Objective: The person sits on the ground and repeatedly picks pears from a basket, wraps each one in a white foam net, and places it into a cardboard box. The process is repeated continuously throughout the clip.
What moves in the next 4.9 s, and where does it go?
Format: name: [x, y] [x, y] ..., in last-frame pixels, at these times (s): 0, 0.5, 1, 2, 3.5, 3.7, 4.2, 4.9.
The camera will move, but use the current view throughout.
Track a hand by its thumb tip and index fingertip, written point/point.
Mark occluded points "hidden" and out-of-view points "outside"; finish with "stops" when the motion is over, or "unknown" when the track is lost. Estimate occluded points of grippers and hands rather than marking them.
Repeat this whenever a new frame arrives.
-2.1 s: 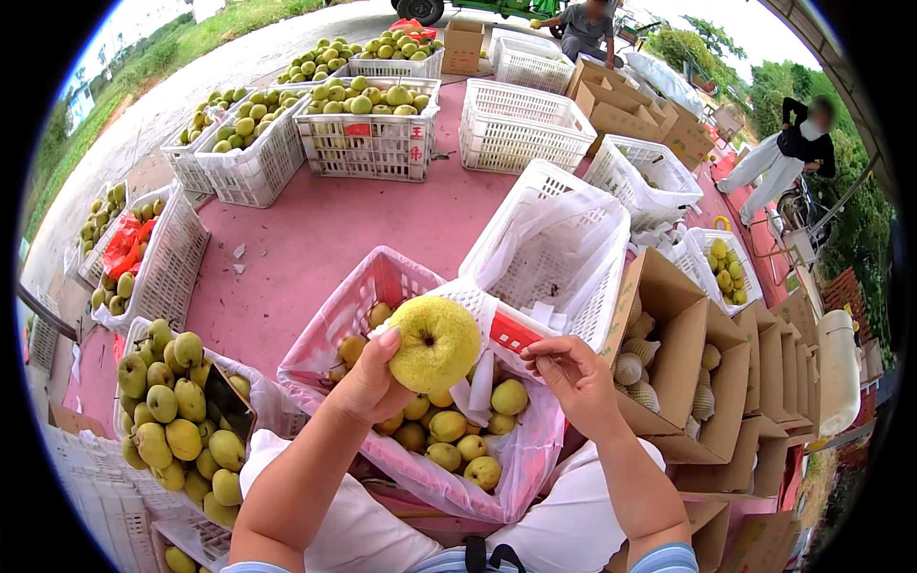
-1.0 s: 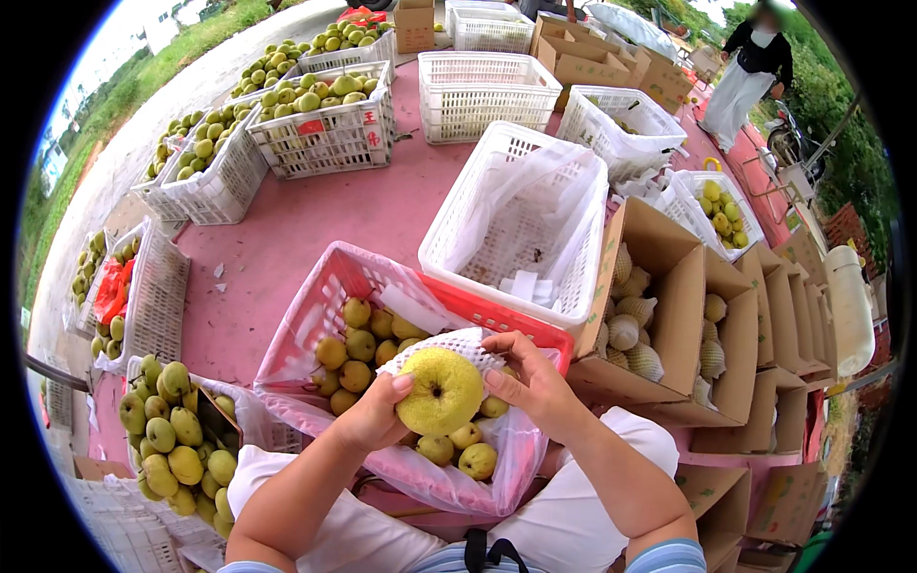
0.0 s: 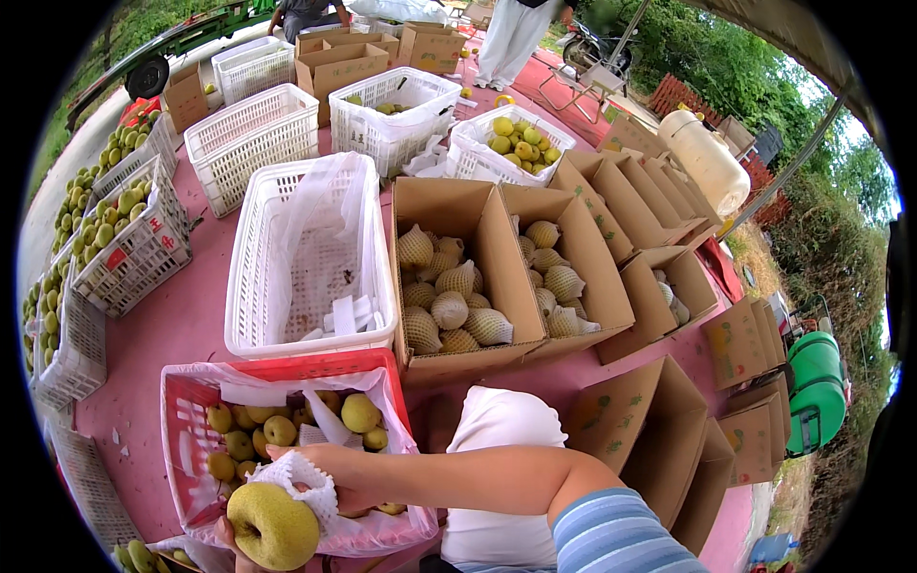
yellow pear: [272, 526] [273, 466] [298, 435] hidden hidden hidden hidden hidden
white foam net: [304, 480] [272, 460] [298, 430] hidden hidden hidden hidden hidden
green pear: [361, 413] [361, 413] [361, 413] [361, 413] [361, 413] [361, 413] [338, 424] [310, 451]
white foam net: [328, 417] [328, 417] [331, 416] [336, 413] [276, 451] [247, 464] [163, 434] [234, 432]
left hand: [220, 521]/[280, 478] [276, 462]/[253, 425] [254, 453]/[285, 417] [134, 452]/[143, 436] [311, 506]/[307, 502] [260, 484]/[256, 472] [201, 457]/[179, 454] [236, 468]/[242, 420]
right hand: [263, 453]/[258, 478] [264, 517]/[278, 493] [328, 463]/[273, 387] [330, 411]/[322, 383] [255, 452]/[264, 446] [273, 411]/[294, 431] [360, 440]/[337, 393] [344, 386]/[297, 426]

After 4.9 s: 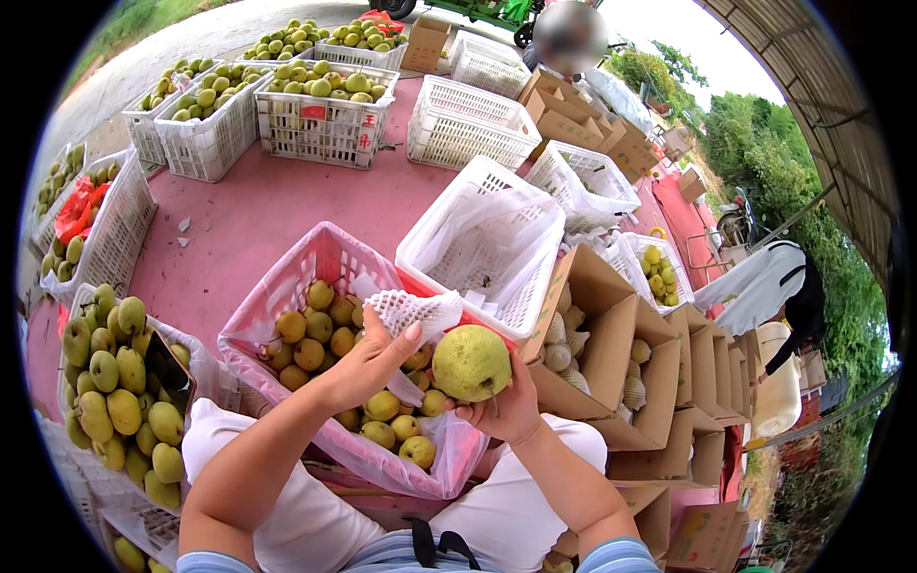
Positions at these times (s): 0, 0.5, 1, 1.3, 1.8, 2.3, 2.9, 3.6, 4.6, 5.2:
green pear: [471, 364] [445, 344] [433, 343] [425, 342] [432, 407] [428, 345] [468, 358] [464, 382] hidden hidden
white foam net: [414, 311] [406, 308] [405, 300] [469, 337] [471, 389] [452, 332] [469, 356] [446, 379] hidden hidden
left hand: [420, 333]/[417, 309] [443, 412]/[406, 297] [451, 391]/[401, 313] [397, 346]/[427, 314] [392, 421]/[433, 354] [434, 367]/[407, 302] [424, 365]/[432, 314] [439, 369]/[444, 337] [465, 351]/[465, 354] [316, 277]/[326, 277]
right hand: [517, 342]/[454, 344] [492, 332]/[421, 343] [470, 349]/[442, 334] [513, 323]/[483, 324] [451, 347]/[409, 355] [460, 346]/[467, 346] [457, 394]/[488, 306] [420, 413]/[474, 338] [566, 512]/[567, 526] [656, 408]/[661, 394]

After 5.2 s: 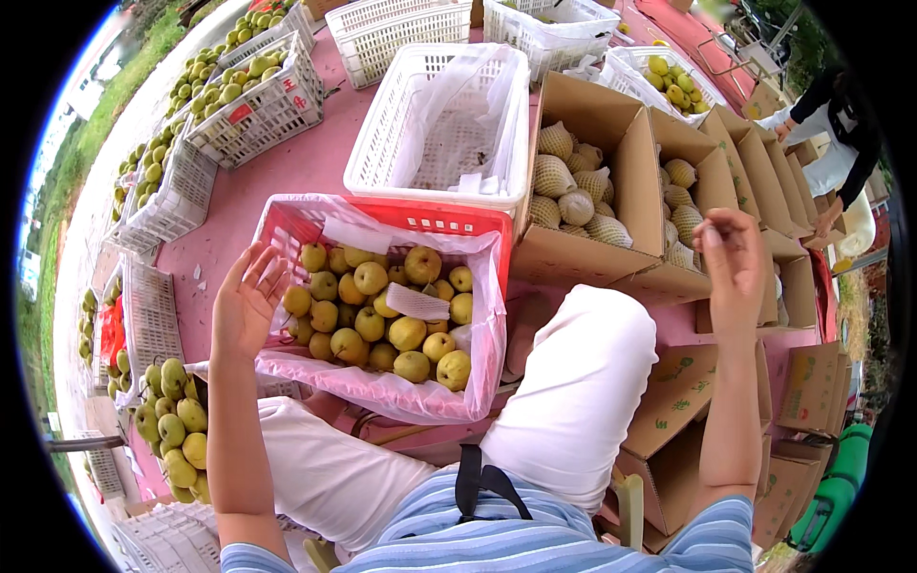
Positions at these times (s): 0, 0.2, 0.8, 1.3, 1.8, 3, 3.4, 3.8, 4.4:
yellow-green pear with stem: [423, 264] [423, 264] hidden hidden hidden [439, 265] [425, 250] [376, 283] [357, 269]
white foam net: [417, 302] [403, 297] [378, 259] [339, 268] [331, 247] [286, 258] [281, 242] [312, 255] [306, 295]
left hand: [245, 256]/[262, 248] [232, 255]/[249, 244] [289, 250]/[288, 237] [350, 278]/[349, 236] [361, 296]/[345, 267] [286, 290]/[282, 287] [296, 263]/[286, 279] [339, 258]/[361, 246] [285, 256]/[340, 238]
right hand: [704, 248]/[706, 224] [431, 294]/[433, 278] [376, 252]/[388, 246] [358, 273]/[345, 234] [357, 252]/[357, 250] [422, 262]/[464, 246] [440, 236]/[396, 246] [397, 261]/[358, 295] [354, 325]/[361, 224]

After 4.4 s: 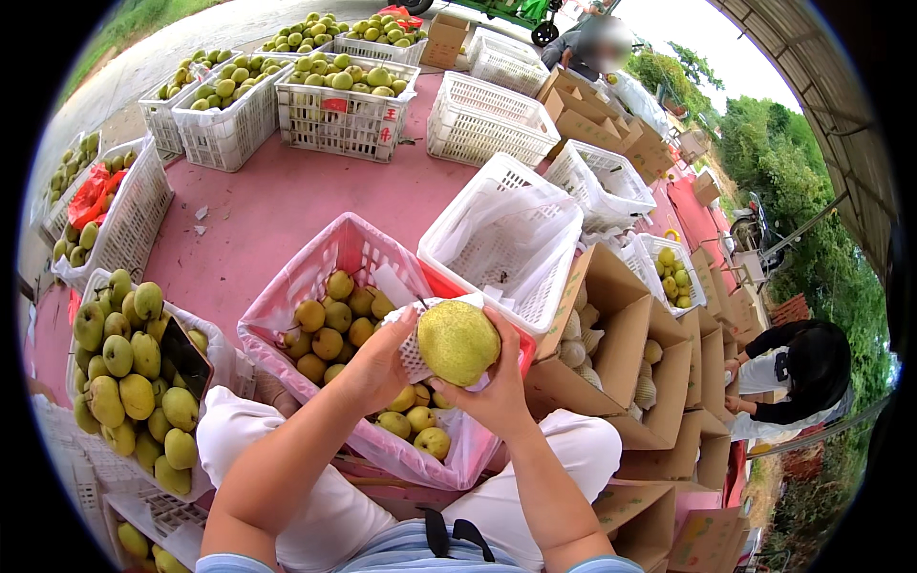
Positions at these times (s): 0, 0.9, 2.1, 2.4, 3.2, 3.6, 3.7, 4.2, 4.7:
yellow-green pear with stem: [458, 341] [446, 375] [468, 395] [478, 365] [483, 385] [497, 380] [551, 414] [694, 495] [536, 558]
white foam net: [413, 341] [434, 333] [495, 370] [484, 359] [485, 377] [497, 376] [550, 412] [693, 495] [536, 558]
left hand: [404, 298]/[443, 307] [448, 395]/[425, 339] [464, 407]/[455, 343] [453, 364]/[454, 323] [473, 356]/[492, 344] [468, 345]/[500, 342] [488, 348]/[524, 348] [689, 451]/[678, 427] [598, 410]/[593, 390]
right hand: [439, 382]/[482, 310] [486, 361]/[475, 331] [493, 402]/[506, 391] [469, 425]/[525, 362] [510, 373]/[520, 354] [505, 393]/[542, 354] [528, 398]/[564, 361] [705, 506]/[706, 480] [534, 551]/[544, 545]

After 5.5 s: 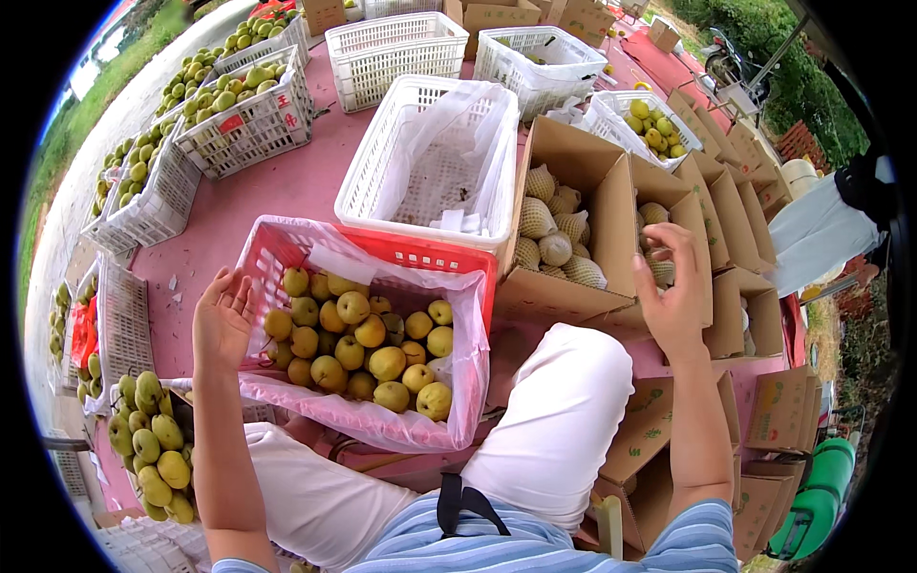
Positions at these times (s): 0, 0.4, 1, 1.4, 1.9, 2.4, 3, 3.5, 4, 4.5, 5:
white foam net: hidden hidden hidden hidden hidden [385, 279] [342, 268] [345, 272] [330, 324] [315, 307] [251, 284]
bunch of white foam nets: [457, 222] [457, 222] [457, 222] [442, 252] [422, 177] [357, 326] stops
left hand: [226, 274]/[228, 265] [198, 284]/[204, 273] [250, 312]/[254, 300] [274, 308]/[276, 296] [247, 306]/[242, 281] [231, 287]/[231, 265] [340, 303]/[340, 268] [339, 312]/[339, 290] [348, 337]/[315, 317] [334, 337]/[337, 331] [274, 292]/[267, 291]
right hand: [650, 258]/[659, 236] [455, 219]/[452, 199] [443, 239]/[444, 215] [471, 279]/[446, 252] [456, 190]/[439, 157] [391, 272]/[396, 236] [345, 309]/[348, 261] [357, 287]/[354, 265] [342, 305]/[344, 294] [325, 305]/[324, 288] [412, 369]/[386, 357]

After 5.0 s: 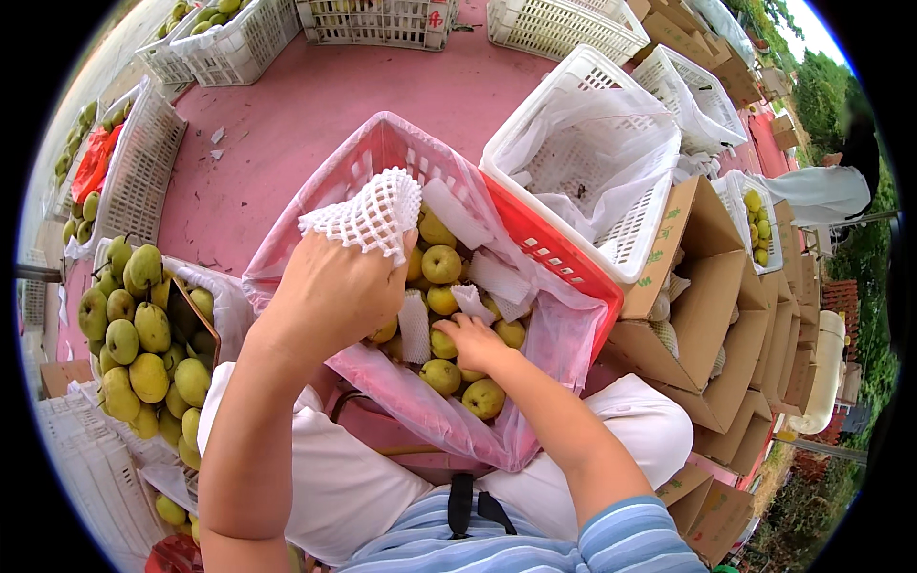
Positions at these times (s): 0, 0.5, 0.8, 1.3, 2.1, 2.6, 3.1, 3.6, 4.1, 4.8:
yellow pear: [446, 342] [485, 308] [532, 303] [525, 336] [520, 395] [512, 342] [683, 306] hidden hidden hidden
white foam net: [370, 215] [427, 200] [490, 281] [510, 267] [560, 343] [495, 340] [662, 307] hidden hidden hidden
white foam net: [471, 302] [471, 302] [471, 302] [471, 302] [471, 302] [471, 302] [471, 302] [471, 302] [464, 311] [560, 283]
left hand: [406, 244]/[390, 234] [446, 227]/[441, 225] [535, 393]/[531, 272] [510, 389]/[515, 288] [503, 410]/[534, 319] [474, 344]/[488, 278] [562, 384]/[568, 313] [351, 160]/[376, 151] [328, 166]/[338, 152] [533, 334]/[551, 313]
right hand: [466, 351]/[441, 326] [503, 327]/[483, 277] [575, 282]/[509, 264] [592, 274]/[539, 262] [592, 295]/[571, 310] [502, 383]/[528, 313] [671, 303]/[669, 281] [677, 239]/[679, 234] [461, 307]/[473, 287] [532, 326]/[565, 271]

